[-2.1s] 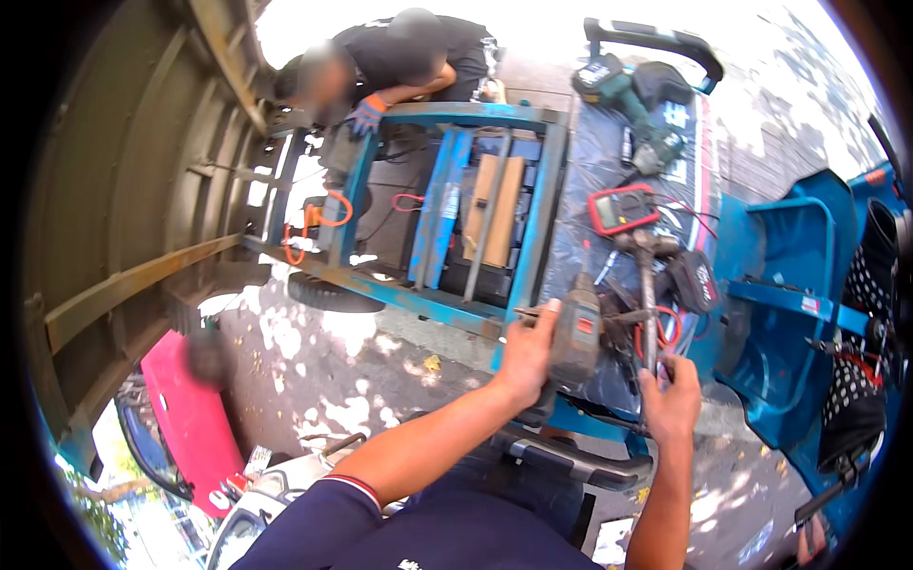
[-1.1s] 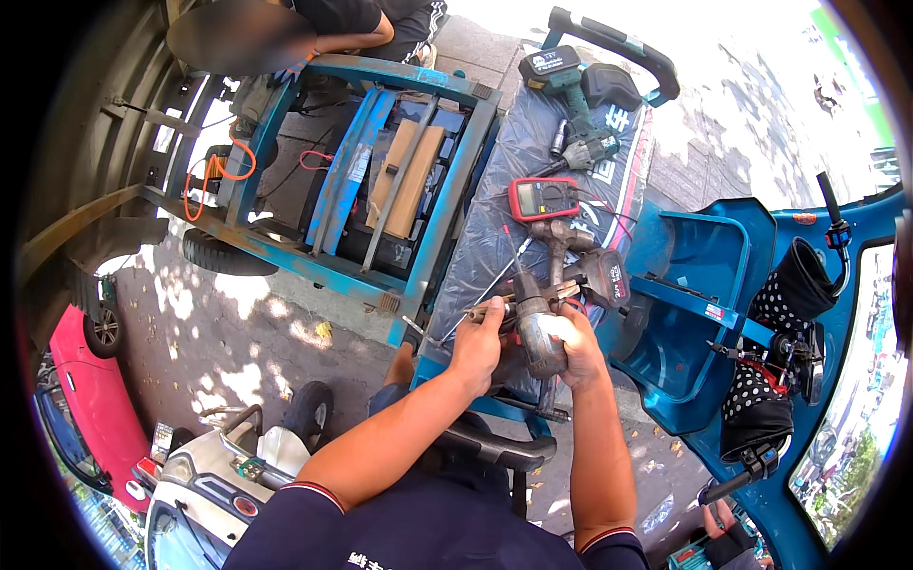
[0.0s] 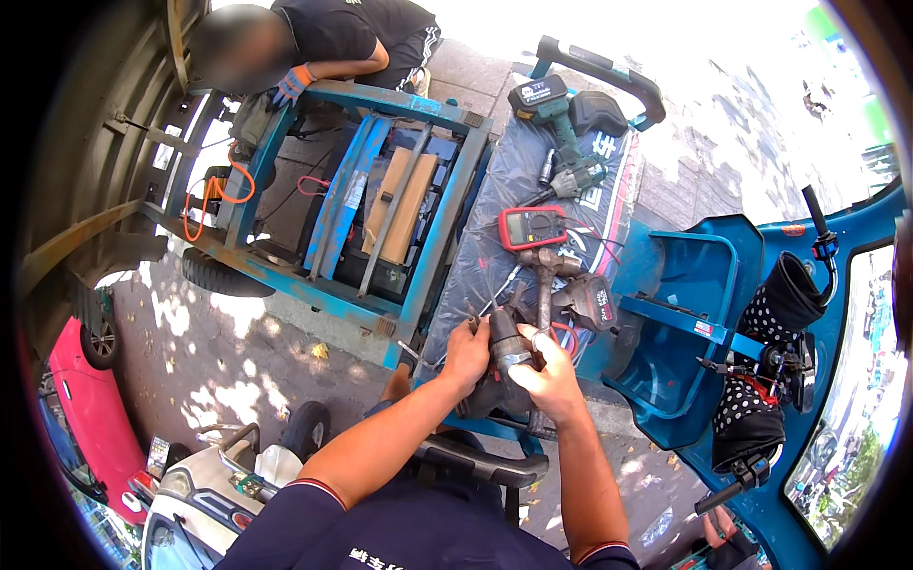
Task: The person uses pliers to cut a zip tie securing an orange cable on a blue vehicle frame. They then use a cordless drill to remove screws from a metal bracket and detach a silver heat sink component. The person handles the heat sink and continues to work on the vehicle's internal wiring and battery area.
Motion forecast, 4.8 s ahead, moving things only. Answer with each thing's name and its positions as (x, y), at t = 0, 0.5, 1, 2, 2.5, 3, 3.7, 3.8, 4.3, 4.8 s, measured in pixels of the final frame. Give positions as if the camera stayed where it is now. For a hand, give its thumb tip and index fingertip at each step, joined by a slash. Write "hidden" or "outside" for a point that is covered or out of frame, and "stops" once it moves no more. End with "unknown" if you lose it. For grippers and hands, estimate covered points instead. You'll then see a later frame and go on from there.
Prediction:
grey cordless drill: (509, 356) (538, 358) (534, 358) (545, 351) stops
pliers with black and yellow handles: hidden (483, 320) (476, 292) (477, 291) (492, 277) (467, 305) stops
small screwdriver bit: hidden hidden hidden hidden (568, 369) (505, 408) (372, 402) (344, 392) (333, 349) (306, 332)
left hand: (486, 316)/(495, 331) (461, 299)/(468, 317) (464, 275)/(463, 292) (471, 294)/(468, 316) (508, 311)/(496, 300) (447, 341)/(441, 329) (291, 334)/(290, 323) (273, 323)/(273, 313) (192, 218)/(194, 216) (224, 159)/(230, 163)
right hand: (511, 369)/(515, 329) (535, 375)/(550, 344) (532, 375)/(540, 345) (567, 364)/(594, 344) (561, 382)/(555, 375) (501, 414)/(496, 403) (368, 411)/(367, 404) (336, 403)/(338, 398) (325, 361)/(328, 358) (294, 338)/(306, 339)

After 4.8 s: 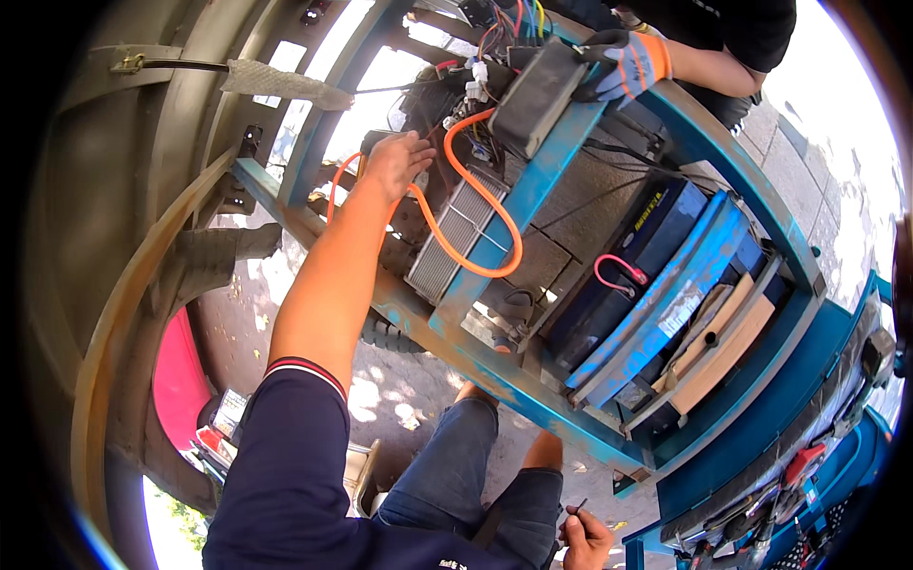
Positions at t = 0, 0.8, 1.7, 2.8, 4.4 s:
pliers with black and yellow handles: (730, 509) (730, 509) (730, 509) (730, 509) (735, 565)
white wire connector: (472, 91) (458, 116) (447, 117) stops
small screwdriver bit: (581, 506) (566, 481) (554, 479) hidden hidden
left hand: (414, 132)/(419, 135) (459, 128)/(440, 87) (531, 344)/(529, 326) (570, 452)/(553, 451) (770, 485)/(779, 473)
right hand: (570, 519)/(573, 508) (557, 495)/(555, 484) (558, 488)/(560, 479) (546, 497)/(549, 487) (714, 568)/(722, 556)

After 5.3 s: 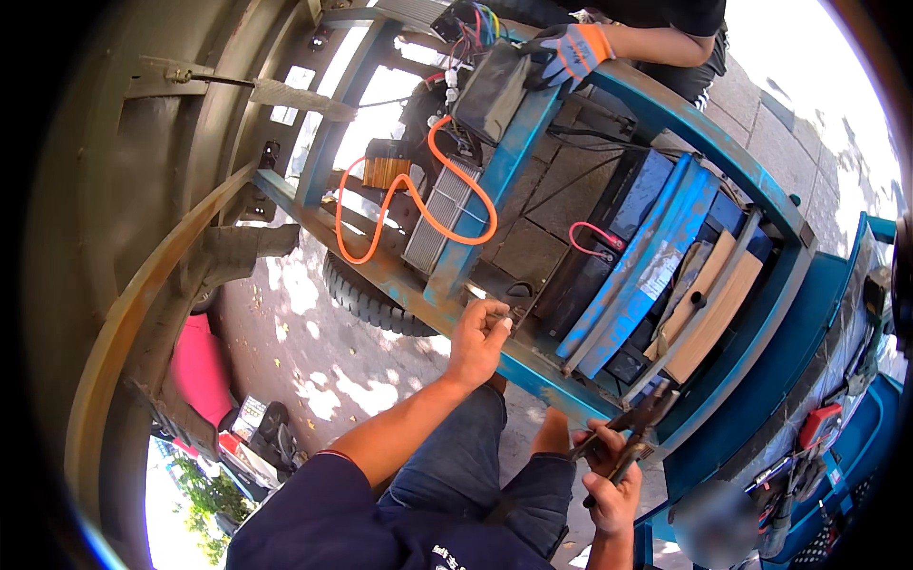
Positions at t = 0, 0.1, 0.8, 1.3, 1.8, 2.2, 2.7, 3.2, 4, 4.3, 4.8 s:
pliers with black and yellow handles: (632, 436) (590, 407) (496, 318) (456, 249) (452, 248) (473, 245) (471, 253) (451, 249) (433, 249) (432, 252) (424, 247)
orange cable: (409, 184) (409, 184) (403, 181) (389, 186) (401, 184) stops
left hand: (509, 323)/(507, 312) (492, 313)/(488, 301) (450, 240)/(446, 222) (412, 200)/(390, 189) (402, 182)/(432, 193) (401, 165)/(450, 190) (401, 165)/(451, 194) (407, 165)/(450, 192) (447, 167)/(462, 190) stops
right hand: (589, 482)/(598, 430) (560, 457)/(568, 412) (487, 366)/(487, 343) (465, 297)/(451, 274) (459, 269)/(440, 279) (470, 272)/(480, 288) (476, 278)/(475, 296) (461, 271)/(445, 284) (447, 271)/(424, 276) (439, 275)/(415, 281) (423, 260)/(400, 271)

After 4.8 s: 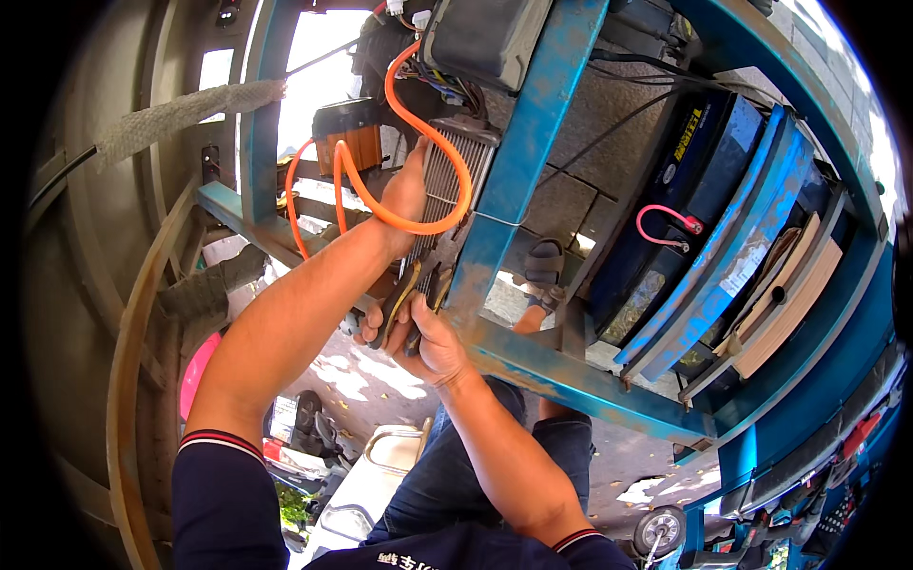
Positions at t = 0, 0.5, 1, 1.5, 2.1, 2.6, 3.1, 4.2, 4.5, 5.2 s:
pliers with black and yellow handles: (424, 285) (506, 272) (492, 277) (483, 278) (525, 268) (525, 295) (470, 287) (534, 249) (503, 295) (446, 304)
left hand: (421, 132)/(458, 157) (428, 134)/(445, 156) (421, 127)/(420, 151) (417, 130)/(434, 154) (429, 132)/(447, 157) (426, 133)/(444, 157) (412, 133)/(431, 155) (431, 139)/(444, 169) (431, 136)/(446, 164) (412, 130)/(420, 147)
right hand: (427, 295)/(397, 316) (499, 299)/(524, 315) (491, 314)/(480, 320) (484, 305)/(474, 312) (517, 300)/(545, 310) (529, 326)/(519, 340) (480, 312)/(459, 327) (547, 286)/(574, 299) (514, 330)/(503, 342) (468, 325)/(432, 346)

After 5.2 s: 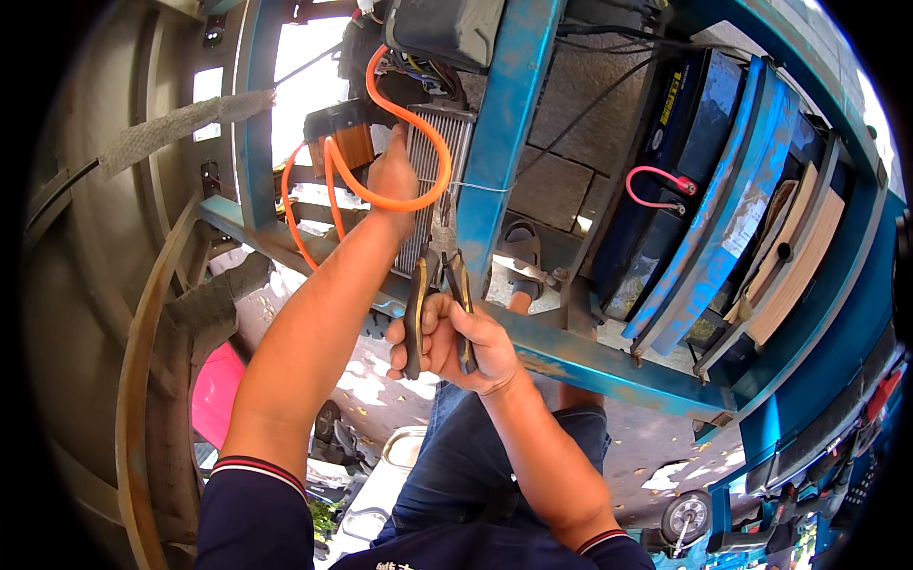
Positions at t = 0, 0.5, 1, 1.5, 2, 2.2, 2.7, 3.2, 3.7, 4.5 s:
pliers with black and yellow handles: (439, 281) (429, 274) (420, 273) (500, 239) (461, 282) (452, 274) (470, 267) (477, 267) (494, 248) (500, 264)
silver finned heat sink: (434, 188) (433, 183) (436, 180) (438, 196) (431, 191) (429, 190) (441, 193) (456, 193) (450, 193) (440, 193)
thin white wire tie: (471, 185) (471, 185) (471, 185) (471, 185) (471, 185) (471, 185) (471, 185) (471, 185) (471, 185) (491, 205)
left hand: (397, 122)/(409, 140) (397, 123)/(411, 141) (398, 127)/(413, 133) (397, 130)/(425, 148) (396, 124)/(405, 144) (396, 123)/(409, 146) (399, 126)/(418, 144) (405, 126)/(433, 149) (405, 124)/(429, 145) (397, 122)/(426, 152)
right hand: (463, 301)/(429, 325) (451, 289)/(410, 299) (440, 276)/(413, 295) (520, 277)/(544, 278) (488, 306)/(447, 331) (476, 295)/(438, 318) (465, 285)/(458, 307) (459, 295)/(475, 311) (514, 297)/(533, 281) (490, 300)/(502, 312)

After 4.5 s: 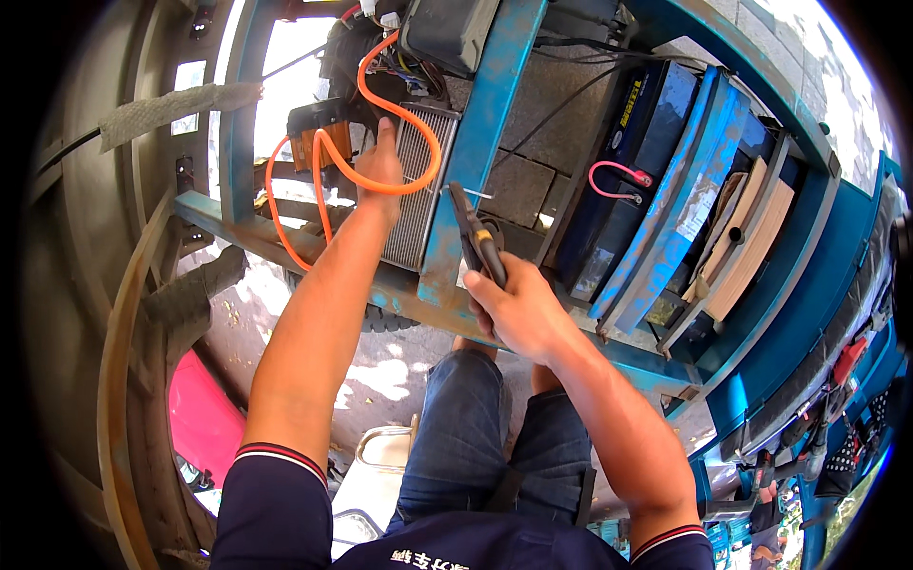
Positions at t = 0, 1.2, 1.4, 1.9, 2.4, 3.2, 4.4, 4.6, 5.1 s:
pliers with black and yellow handles: (479, 245) (502, 267) (505, 284) (508, 286) (478, 259) (556, 275) (709, 320) (689, 340) (641, 264)
silver finned heat sink: (418, 185) (404, 187) (407, 187) (422, 190) (380, 200) (384, 191) (387, 184) (410, 179) (387, 170)
thin white wire tie: (472, 192) (494, 208) (501, 204) (495, 205) (485, 183) (561, 123) (748, 149) (739, 153) hidden
left hand: (383, 117)/(405, 147) (401, 184)/(397, 151) (391, 181)/(387, 152) (375, 167)/(379, 144) (362, 150)/(364, 146) (375, 164)/(385, 159) (351, 198)/(350, 194) (377, 205)/(373, 203) (382, 212)/(362, 207)
right hand: (471, 277)/(481, 290) (496, 303)/(505, 318) (497, 310)/(506, 324) (504, 313)/(507, 323) (473, 280)/(488, 277) (551, 308)/(568, 309) (697, 337)/(692, 337) (675, 358)/(668, 353) (621, 299)/(640, 286)

